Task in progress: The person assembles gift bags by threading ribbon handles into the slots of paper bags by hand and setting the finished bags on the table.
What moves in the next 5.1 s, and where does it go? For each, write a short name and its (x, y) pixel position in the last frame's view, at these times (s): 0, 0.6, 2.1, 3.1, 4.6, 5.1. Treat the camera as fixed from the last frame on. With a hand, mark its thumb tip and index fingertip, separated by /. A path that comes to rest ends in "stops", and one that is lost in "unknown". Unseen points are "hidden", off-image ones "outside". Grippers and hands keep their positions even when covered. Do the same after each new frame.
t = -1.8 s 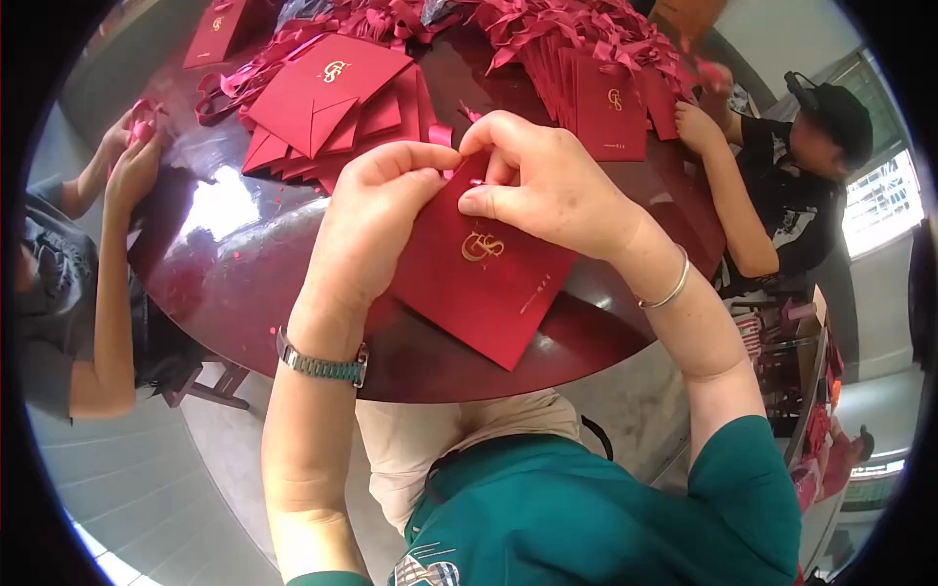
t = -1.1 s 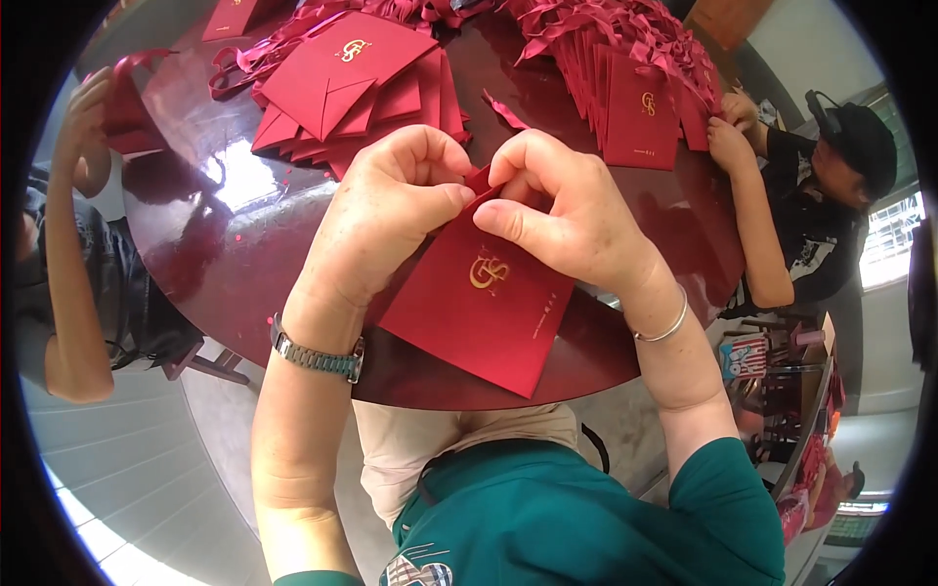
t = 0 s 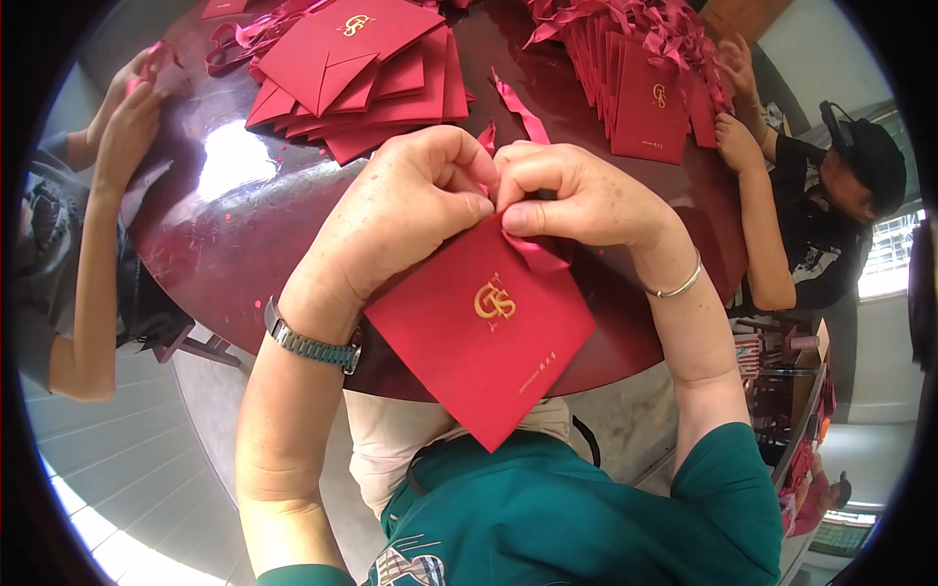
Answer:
red paper gift bag with gold logo: (484, 319) (505, 334) (512, 331) (490, 307) (484, 329) (492, 304)
pink satin ribbon: (533, 252) (540, 250) (614, 317) (544, 296) (450, 259) (446, 205)
left hand: (475, 204)/(481, 181) (416, 146)/(411, 136) (423, 297)/(414, 282) (402, 271)/(390, 263) (406, 254)/(403, 244) (411, 236)/(425, 215)
right hand: (508, 231)/(520, 224) (535, 239)/(537, 235) (618, 240)/(572, 223) (587, 361)/(579, 351) (465, 273)/(465, 264) (460, 205)/(465, 196)

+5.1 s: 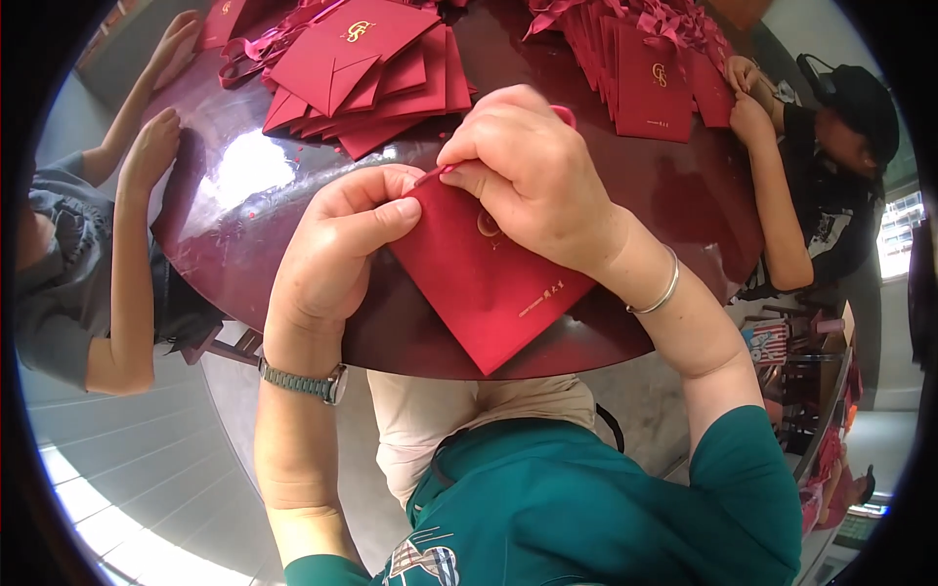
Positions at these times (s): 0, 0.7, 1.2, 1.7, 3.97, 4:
red paper gift bag with gold logo: (491, 264) (469, 225) (466, 223) (455, 214) (495, 212) (495, 212)
pink satin ribbon: (440, 173) (508, 127) (504, 126) (475, 120) (482, 187) (485, 187)
left hand: (412, 203)/(425, 186) (419, 229)/(424, 196) (420, 221)/(421, 202) (414, 211)/(403, 195) (354, 220)/(351, 214) (355, 223)/(352, 218)
right hand: (454, 173)/(455, 162) (461, 200)/(465, 197) (463, 205)/(468, 204) (457, 201)/(458, 199) (515, 154)/(522, 142) (516, 155)/(521, 139)

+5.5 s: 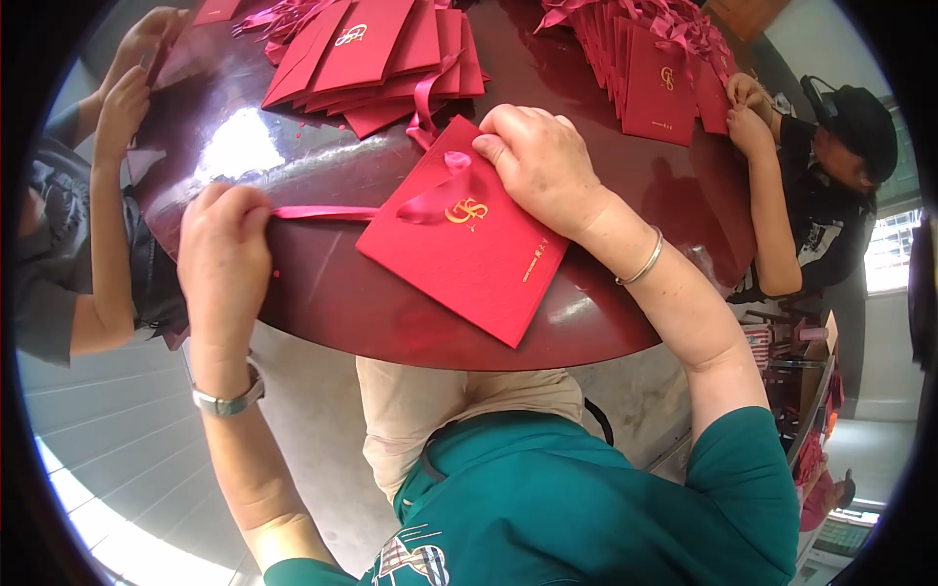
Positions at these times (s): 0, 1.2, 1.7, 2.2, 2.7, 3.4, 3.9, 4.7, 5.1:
red paper gift bag with gold logo: (469, 231) (419, 248) (432, 367) (464, 401) (459, 392) (470, 400) (467, 389) (471, 390) (486, 413)
pink satin ribbon: (437, 193) (382, 165) (423, 308) (435, 348) (432, 333) (422, 351) (448, 360) (444, 341) (475, 393)
left hand: (255, 210)/(257, 209) (338, 198)/(344, 176) (399, 360)/(380, 309) (415, 389)/(407, 353) (382, 358)/(405, 337) (380, 360)/(412, 358) (384, 368)/(406, 346) (389, 380)/(402, 352) (412, 420)/(416, 394)
right hand: (478, 138)/(494, 137) (506, 112)/(452, 150) (456, 169)/(425, 203) (446, 237)/(466, 222) (446, 301)/(446, 265) (460, 358)/(483, 362) (483, 229)/(509, 223) (459, 221)/(494, 225) (478, 341)/(492, 338)

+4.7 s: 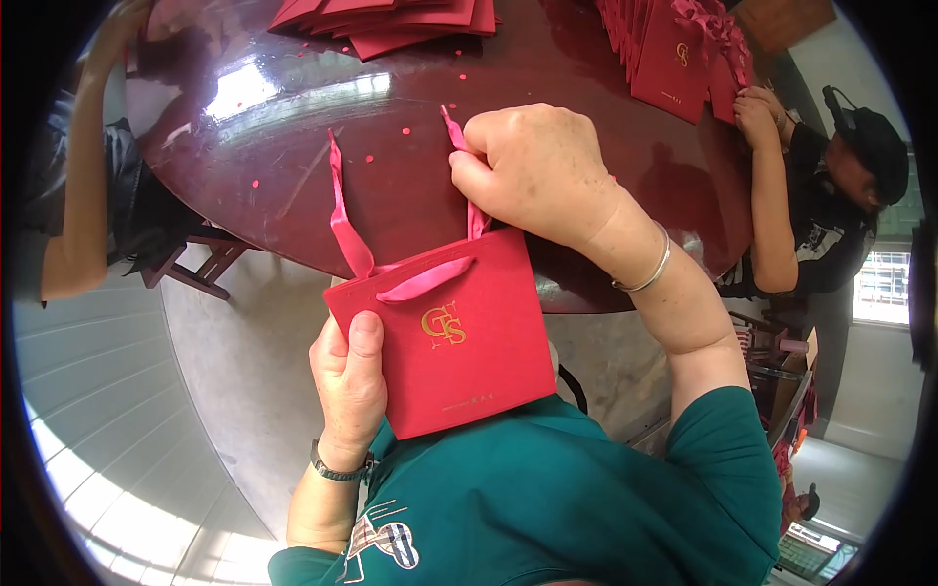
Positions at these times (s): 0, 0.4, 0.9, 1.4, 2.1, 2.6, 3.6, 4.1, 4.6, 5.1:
red paper gift bag with gold logo: (451, 337) (465, 361) (489, 362) (481, 350) (516, 139) (708, 71) (690, 87) stops
pink satin ribbon: (428, 280) (456, 338) (497, 347) (494, 342) (475, 26) (732, 40) (695, 49) stops
red paper gift bag with gold logo: hidden hidden hidden hidden hidden hidden outside outside outside (445, 127)
pink satin ribbon: hidden hidden hidden hidden hidden hidden hidden outside (614, 22) (567, 214)
left hand: (362, 316)/(381, 289) (383, 361)/(391, 334) (433, 370)/(435, 345) (432, 374)/(432, 341) (364, 94)/(382, 65) (490, 87)/(492, 68) (468, 49)/outside outside outside (375, 109)/(381, 88)
right hand: (459, 152)/(496, 161) (467, 270)/(482, 277) (434, 211)/(386, 191) (471, 292)/(470, 279) (618, 90)/(602, 36) (746, 87)/(742, 72) outside outside (635, 39)/(635, 12) (552, 182)/(544, 129)

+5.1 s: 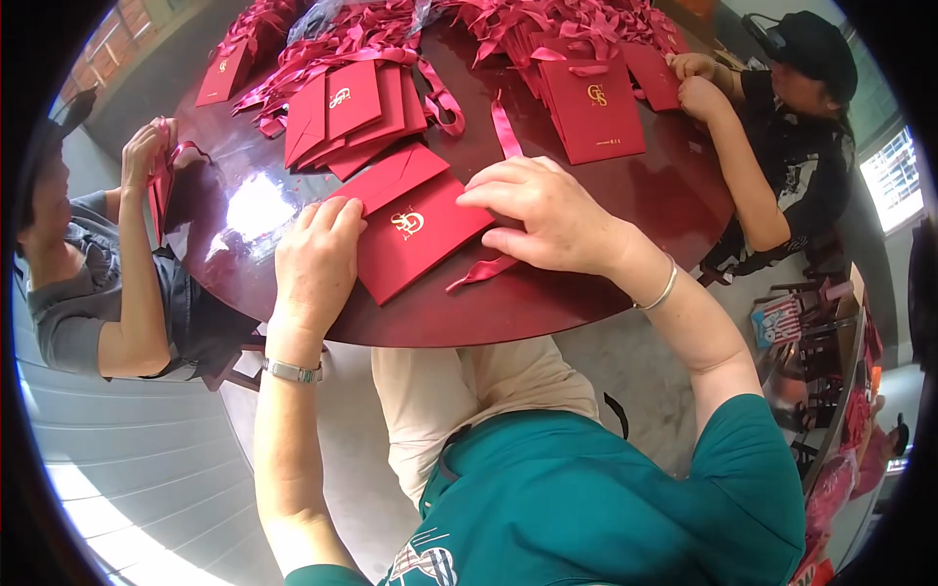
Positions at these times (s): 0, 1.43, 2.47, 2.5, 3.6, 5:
red paper gift bag with gold logo: (407, 223) (376, 190) (427, 225) (430, 224) (435, 212) (461, 223)
pink satin ribbon: (498, 261) (510, 243) (536, 232) (539, 230) (431, 152) (448, 153)
left hand: (356, 224)/(356, 207) (340, 175)/(337, 161) (405, 158)/(403, 154) (407, 159)/(407, 154) (406, 160)/(419, 141) (426, 160)/(439, 147)
right hand: (494, 239)/(473, 202) (403, 158)/(403, 136) (447, 110)/(457, 112) (444, 122)/(455, 124) (436, 152)/(436, 143) (445, 154)/(446, 143)

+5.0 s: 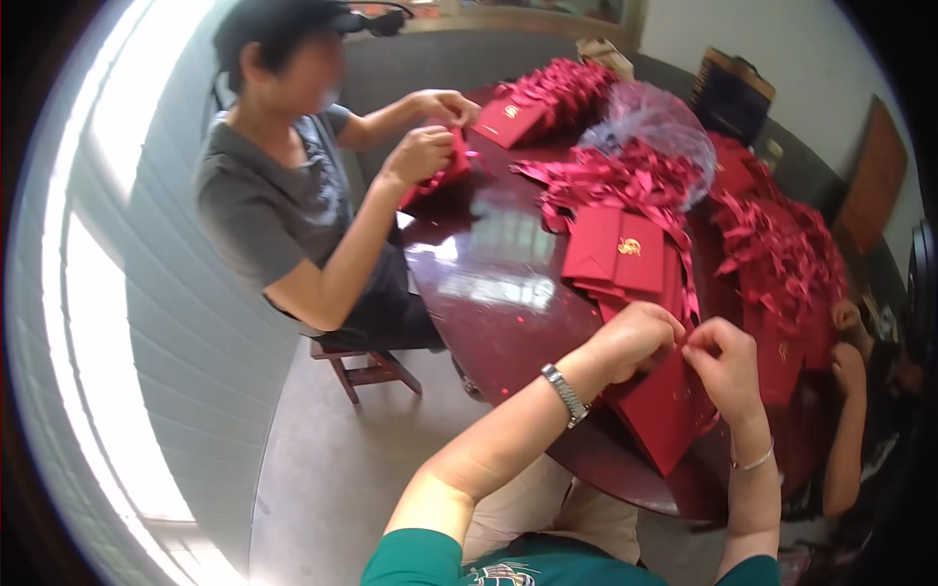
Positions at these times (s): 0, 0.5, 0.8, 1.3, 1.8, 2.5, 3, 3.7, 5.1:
red paper gift bag with gold logo: (667, 403) (671, 410) (660, 401) (658, 409) (654, 417) (649, 414) (647, 405) (646, 397) (673, 391)
pink satin ribbon: (686, 346) (699, 345) (684, 355) (693, 366) (689, 384) (687, 375) (650, 400) (662, 386) (679, 327)
left hand: (672, 343)/(684, 338) (680, 341)/(679, 341) (661, 333)/(661, 331) (633, 293)/(635, 294) (616, 280)/(600, 268) (628, 369)/(617, 358) (626, 363)/(621, 344) (605, 373)/(605, 353) (660, 363)/(663, 352)
right hand: (690, 350)/(696, 343) (709, 336)/(704, 327) (695, 328)/(681, 319) (695, 345)/(692, 345) (685, 350)/(679, 347) (710, 394)/(714, 396) (664, 492)/(662, 458) (636, 462)/(640, 457) (683, 363)/(689, 354)

